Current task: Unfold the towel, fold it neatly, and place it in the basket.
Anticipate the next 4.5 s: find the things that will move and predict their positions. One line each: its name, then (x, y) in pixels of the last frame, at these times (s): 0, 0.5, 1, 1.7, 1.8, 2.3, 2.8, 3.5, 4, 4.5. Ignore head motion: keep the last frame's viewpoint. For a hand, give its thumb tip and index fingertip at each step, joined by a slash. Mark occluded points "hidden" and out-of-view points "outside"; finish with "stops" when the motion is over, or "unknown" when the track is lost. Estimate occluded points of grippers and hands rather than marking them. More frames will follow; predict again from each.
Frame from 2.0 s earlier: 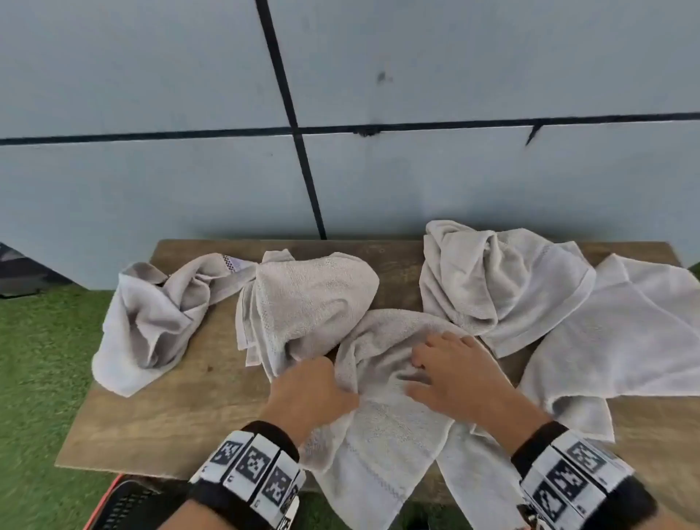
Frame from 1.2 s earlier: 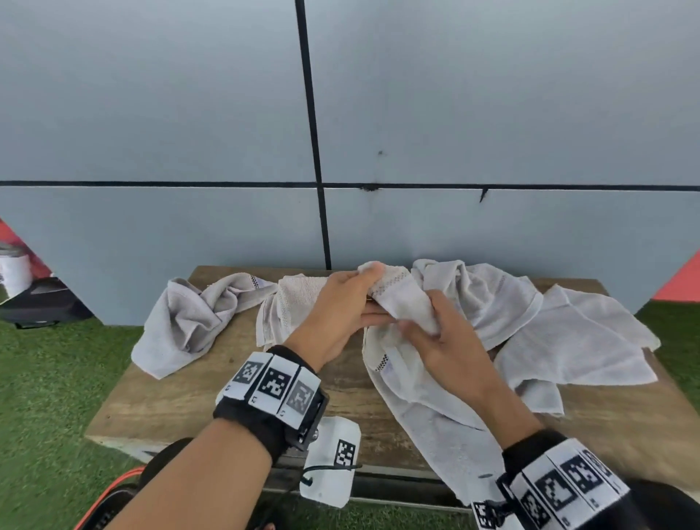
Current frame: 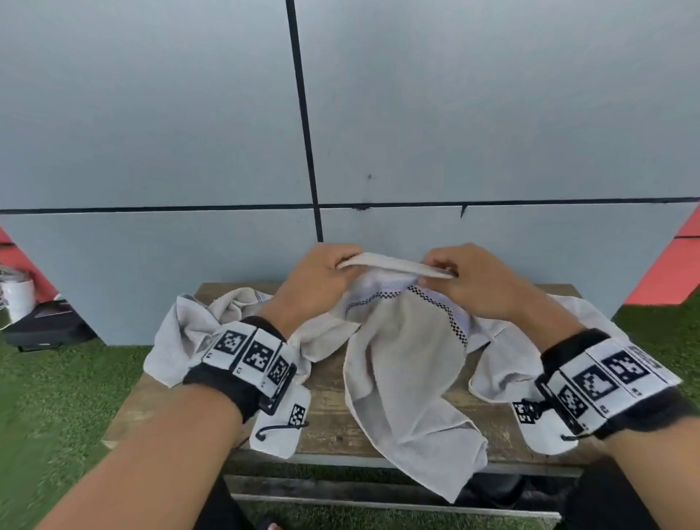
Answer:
light grey towel with checkered stripe: (407, 366) (404, 414) (377, 234) (349, 215) (354, 215) (352, 240) (351, 299) (359, 368) (350, 330) (351, 355)
left hand: (366, 265)/(360, 279) (383, 421)/(370, 417) (354, 225)/(343, 234) (302, 189)/(304, 188) (301, 182)/(305, 183) (280, 220)/(290, 222) (280, 285)/(264, 303) (286, 325)/(282, 335) (297, 268)/(283, 276) (311, 306)/(308, 308)
right hand: (417, 278)/(426, 285) (440, 429)/(444, 443) (420, 228)/(431, 239) (402, 181)/(402, 180) (402, 176)/(404, 179) (418, 215)/(415, 217) (432, 286)/(437, 303) (437, 330)/(431, 342) (399, 267)/(412, 276) (385, 298)/(385, 294)

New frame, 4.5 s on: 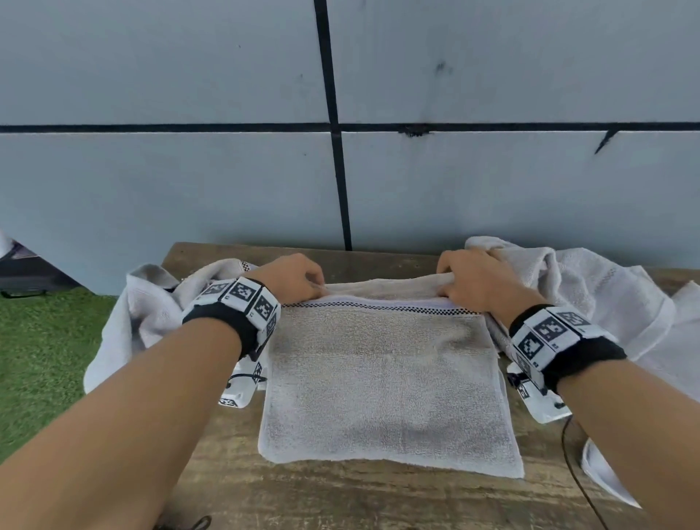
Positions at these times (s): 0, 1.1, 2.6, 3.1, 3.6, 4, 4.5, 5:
light grey towel with checkered stripe: (385, 374) (386, 366) (406, 458) (408, 447) (405, 438) (413, 431) (561, 363) outside
left hand: (327, 294)/(322, 297) (320, 285)/(319, 285) (242, 351)/(234, 339) (223, 326)/(244, 321) (244, 322)/(247, 313) (225, 307)/(241, 295) (266, 199)/(276, 185) outside
right hand: (441, 287)/(441, 279) (464, 259)/(465, 258) (631, 358)/(619, 356) (628, 348)/(616, 339) (637, 361)/(631, 350) (662, 320)/(625, 310) outside outside

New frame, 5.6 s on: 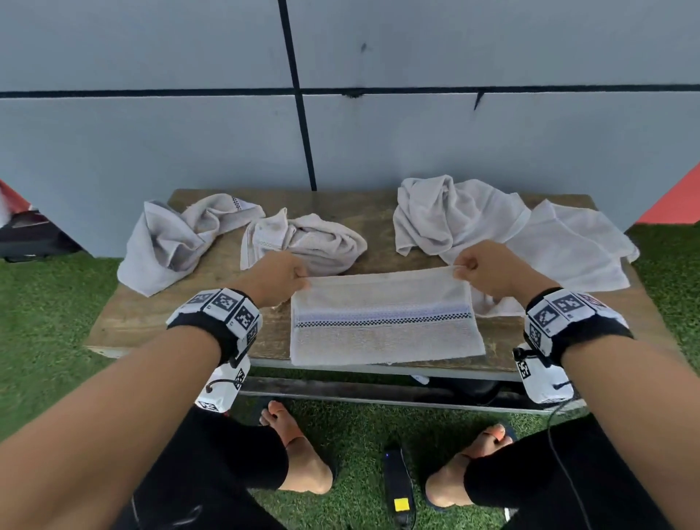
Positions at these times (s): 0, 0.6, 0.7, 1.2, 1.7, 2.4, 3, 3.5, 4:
light grey towel with checkered stripe: (385, 317) (385, 323) (385, 323) (382, 296) (373, 315) stops
left hand: (306, 283)/(296, 291) (310, 290)/(308, 281) (310, 291)/(307, 283) (296, 265)/(288, 266) (290, 370)/(292, 349) (294, 338)/(272, 342) (294, 351)/(270, 349) (371, 315)/(367, 279) (362, 309)/(347, 276)
right hand: (459, 271)/(471, 281) (451, 288)/(450, 282) (453, 288)/(452, 282) (468, 255)/(462, 257) (477, 341)/(466, 337) (457, 328)/(482, 332) (455, 336)/(483, 332) (367, 298)/(363, 273) (409, 296)/(413, 267)

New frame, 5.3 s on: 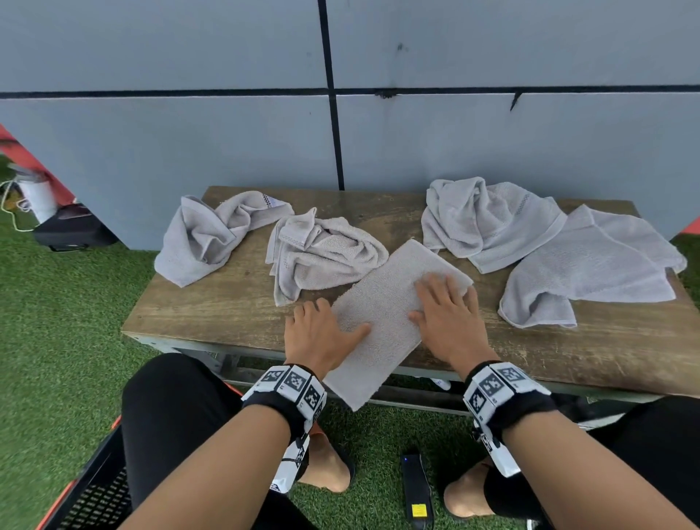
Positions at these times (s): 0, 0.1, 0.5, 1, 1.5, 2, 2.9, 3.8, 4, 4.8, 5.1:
light grey towel with checkered stripe: (388, 319) (388, 319) (391, 314) (402, 313) (406, 311) (416, 319) (412, 322) (410, 321) (414, 327) (345, 325) (273, 319)
left hand: (369, 324)/(324, 313) (363, 320)/(327, 312) (366, 325)/(352, 318) (374, 338)/(366, 323) (365, 340)/(385, 331) (383, 306)/(380, 320) (379, 285)/(371, 300) (410, 314)/(404, 280) (417, 318)/(392, 290) (338, 317)/(332, 302) (254, 317)/(246, 304)
right hand: (413, 313)/(422, 286) (415, 310)/(434, 295) (419, 303)/(422, 280) (447, 330)/(418, 285) (444, 377)/(416, 330) (447, 321)/(471, 347) (448, 310)/(451, 328) (415, 318)/(416, 286) (423, 321)/(442, 286) (368, 306)/(382, 304) (276, 287)/(277, 282)

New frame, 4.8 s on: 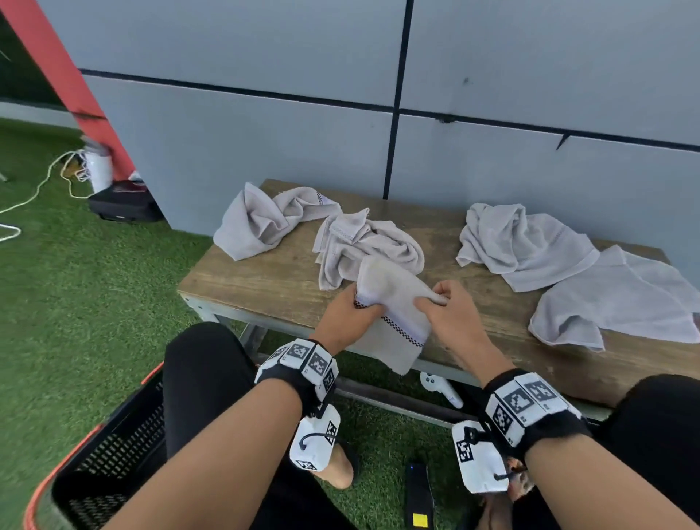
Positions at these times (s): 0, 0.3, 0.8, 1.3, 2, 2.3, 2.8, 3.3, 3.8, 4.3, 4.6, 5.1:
light grey towel with checkered stripe: (392, 311) (332, 291) (182, 355) (170, 437) (165, 467) (165, 464) (148, 442) (148, 442) hidden hidden hidden hidden
light grey towel with checkered stripe: (363, 243) (363, 243) (363, 243) (363, 243) (363, 243) (363, 243) (363, 243) (363, 243) (367, 244) (401, 260) (419, 255) (431, 256)
left hand: (385, 304)/(379, 291) (316, 287)/(306, 277) (157, 356)/(167, 361) (151, 453)/(143, 473) (150, 478)/(148, 491) (151, 466)/(148, 488) (158, 424)/(162, 426) (219, 273)/(224, 278) (355, 266)/(340, 259) (388, 247)/(376, 258) (426, 235)/(416, 221) (453, 218)/(423, 217)
right hand: (416, 296)/(429, 297) (341, 264)/(341, 261) (195, 337)/(195, 316) (183, 415)/(168, 415) (175, 440)/(172, 438) (178, 441)/(183, 440) (163, 396)/(162, 405) (247, 275)/(243, 285) (388, 268)/(383, 256) (438, 226)/(435, 224) (461, 201)/(455, 198) (500, 170)/(493, 169)

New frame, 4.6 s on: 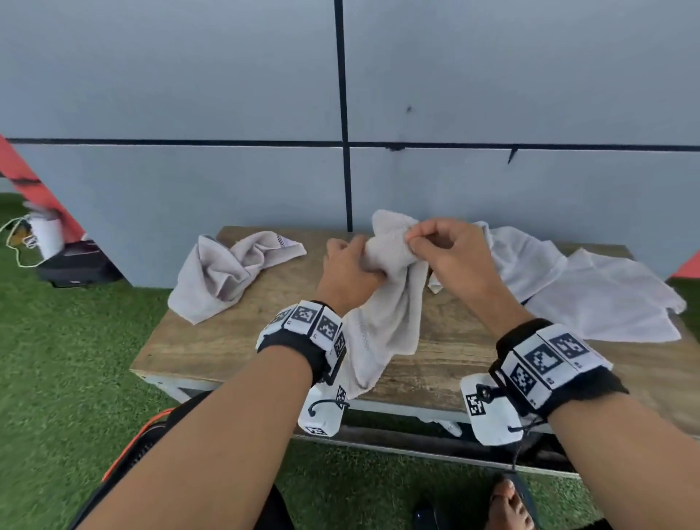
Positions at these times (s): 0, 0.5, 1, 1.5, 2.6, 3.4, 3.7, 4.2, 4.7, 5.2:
light grey towel with checkered stripe: (385, 295) (399, 300) (384, 272) (391, 280) (410, 236) (413, 298) (425, 263) (431, 206) (388, 297) (385, 303)
left hand: (388, 276)/(375, 261) (409, 260)/(380, 260) (359, 247)/(350, 260) (389, 215)/(401, 228) (346, 189)/(335, 209) (420, 212)/(430, 234) (414, 212)/(427, 166) (391, 192)/(357, 198) (347, 281)/(341, 290) (381, 309)/(372, 313)
right hand: (415, 240)/(408, 239) (448, 206)/(440, 207) (418, 238)/(419, 239) (406, 230)/(388, 240) (497, 154)/(477, 153) (405, 237)/(418, 231) (446, 185)/(433, 206) (512, 86)/(494, 144) (426, 283)/(451, 289) (393, 307)/(408, 315)

